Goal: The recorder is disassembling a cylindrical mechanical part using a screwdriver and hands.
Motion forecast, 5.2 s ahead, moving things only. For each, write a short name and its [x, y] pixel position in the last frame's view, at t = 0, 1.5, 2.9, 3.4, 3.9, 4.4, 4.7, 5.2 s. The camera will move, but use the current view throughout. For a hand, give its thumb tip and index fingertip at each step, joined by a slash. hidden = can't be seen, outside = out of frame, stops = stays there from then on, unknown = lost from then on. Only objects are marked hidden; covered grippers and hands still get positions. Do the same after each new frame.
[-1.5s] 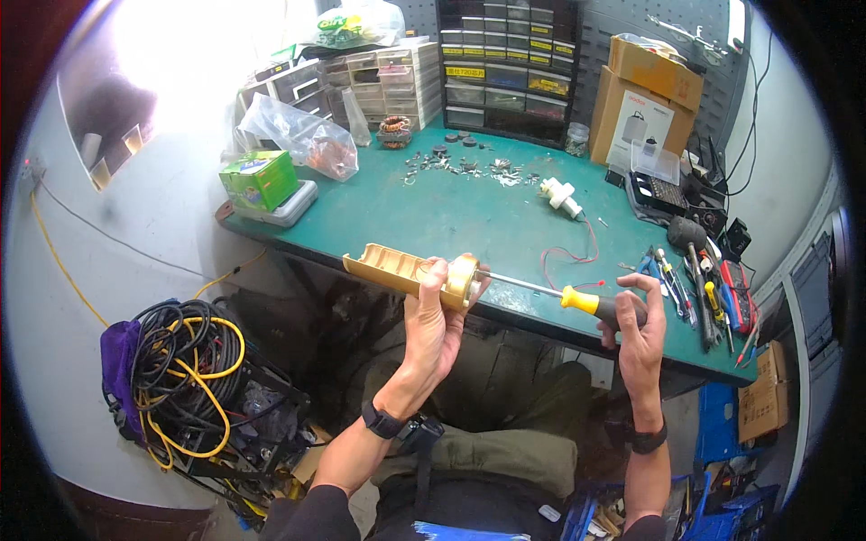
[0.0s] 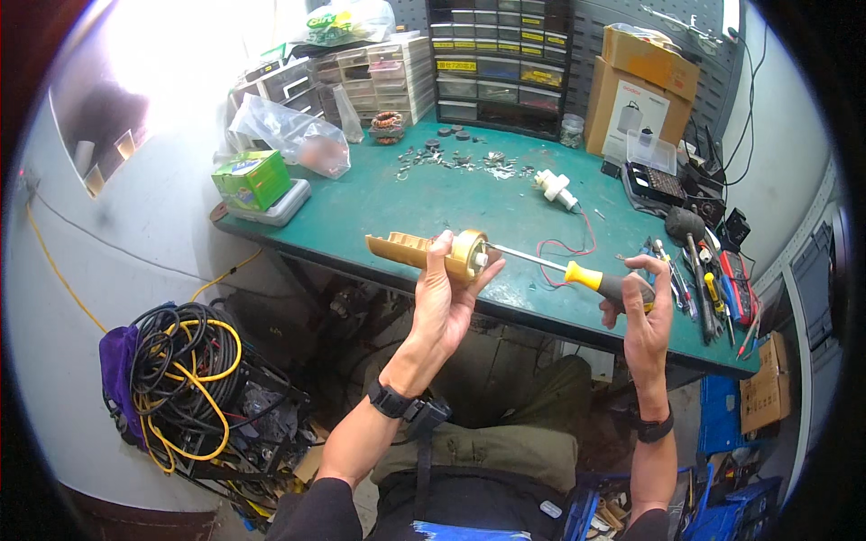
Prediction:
gold cylindrical housing: [430, 253] [426, 252] [437, 223] stops
yellow and black screwdriver: [579, 275] [570, 276] [567, 242] [565, 240] [566, 236] [565, 243] [592, 240] hidden
left hand: [444, 233]/[462, 238] [441, 234]/[458, 239] [452, 208]/[460, 210] [451, 206]/[460, 210] [452, 206]/[458, 209] [456, 206]/[465, 210] stops
right hand: [609, 292]/[626, 266] [603, 282]/[614, 265] [600, 245]/[606, 236] [597, 242]/[603, 234] [592, 247]/[598, 234] [587, 266]/[588, 241] [607, 261]/[608, 241] [510, 225]/[513, 223]

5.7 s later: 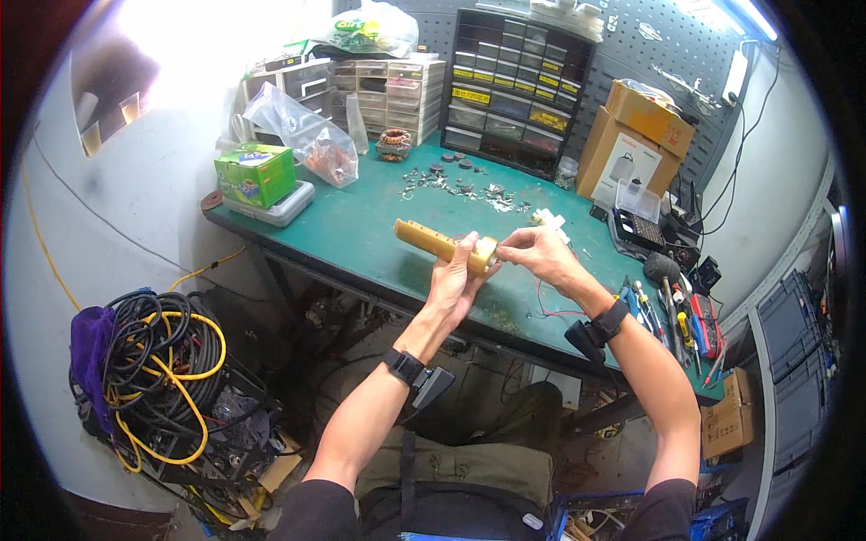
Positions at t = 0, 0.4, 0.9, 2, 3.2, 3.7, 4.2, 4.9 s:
yellow and black screwdriver: hidden hidden hidden hidden [585, 268] [545, 310] stops
right hand: [500, 252]/[500, 253] [499, 253]/[499, 255] [500, 256]/[498, 256] [518, 253]/[518, 255] [597, 291]/[601, 276] [561, 331]/[566, 316] [562, 328]/[565, 313] [563, 318]/[555, 320]

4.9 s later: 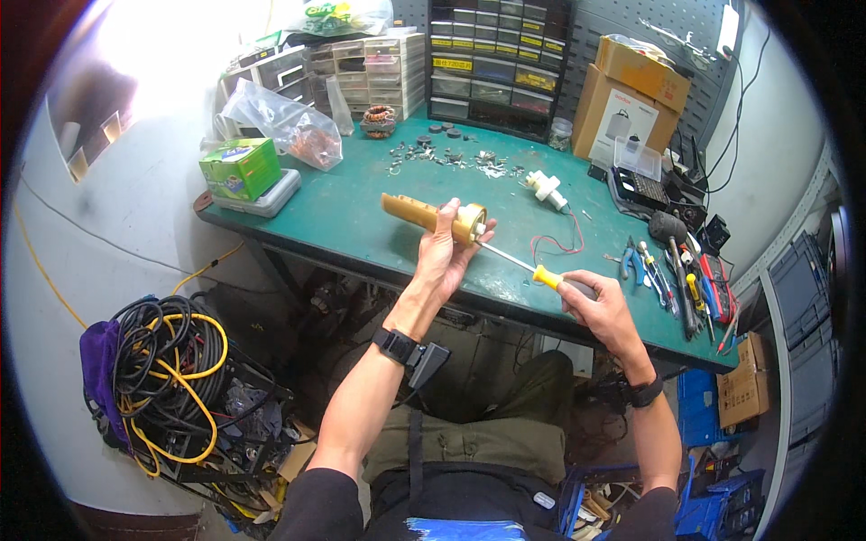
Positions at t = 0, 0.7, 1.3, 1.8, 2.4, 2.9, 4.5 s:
right hand: [563, 285]/[556, 288] [569, 277]/[568, 263] [568, 281]/[580, 272] [573, 277]/[585, 268] [583, 275]/[593, 261] [584, 272]/[588, 263] [586, 275]/[595, 260]

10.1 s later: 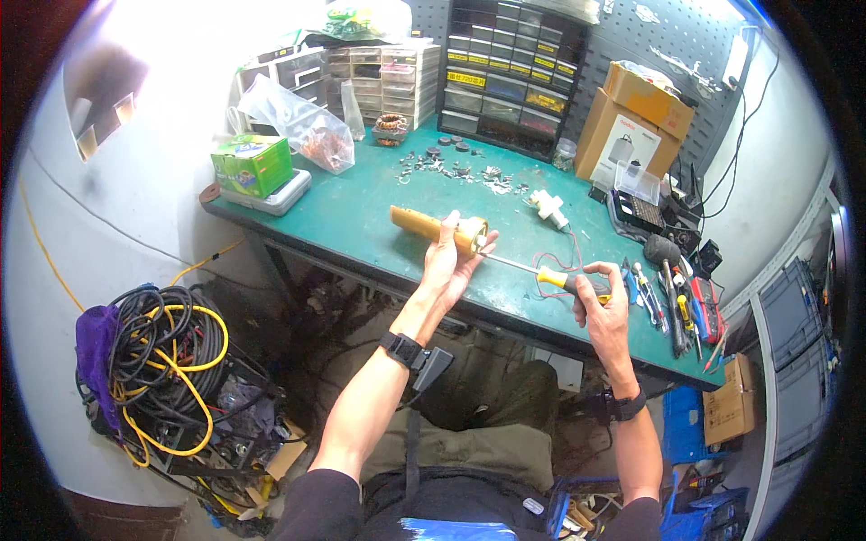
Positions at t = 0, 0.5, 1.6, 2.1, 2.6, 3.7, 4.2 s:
yellow and black screwdriver: [548, 276] [547, 269] [550, 254] [614, 239] [592, 212] stops
left hand: [451, 212]/[466, 221] [445, 216]/[464, 227] [426, 224]/[460, 237] [422, 225]/[460, 233] stops
right hand: [572, 287]/[583, 273] [573, 285]/[588, 268] [566, 313]/[571, 283] [623, 272]/[625, 255] [544, 261]/[546, 250] [515, 248]/[519, 254] [486, 242]/[493, 227]

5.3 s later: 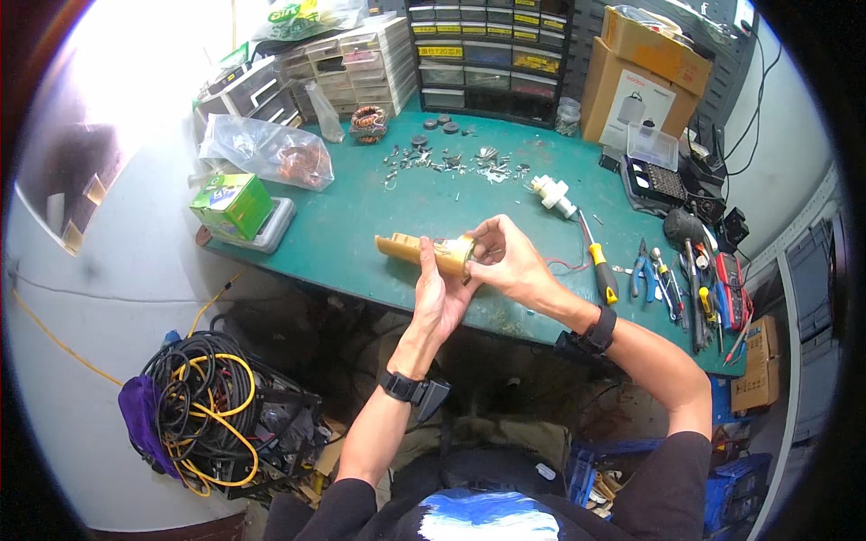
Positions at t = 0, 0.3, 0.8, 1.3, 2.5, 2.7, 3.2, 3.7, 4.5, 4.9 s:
gold cylindrical housing: [428, 253] [425, 256] [421, 254] [463, 257] [504, 274] [501, 273] [504, 274] [501, 276] [497, 274] [492, 277]
left hand: [420, 240]/[454, 236] [425, 249]/[450, 242] [417, 239]/[445, 237] [415, 239]/[484, 227] [486, 286]/[499, 254] [485, 288]/[498, 256] [486, 289]/[505, 257] [476, 292]/[501, 256] [474, 294]/[502, 255] [473, 293]/[494, 260]
right hand: [467, 266]/[478, 236] [487, 266]/[495, 243] [601, 289]/[609, 269] [510, 316]/[530, 260] [496, 307]/[501, 239] [489, 304]/[496, 240] stops

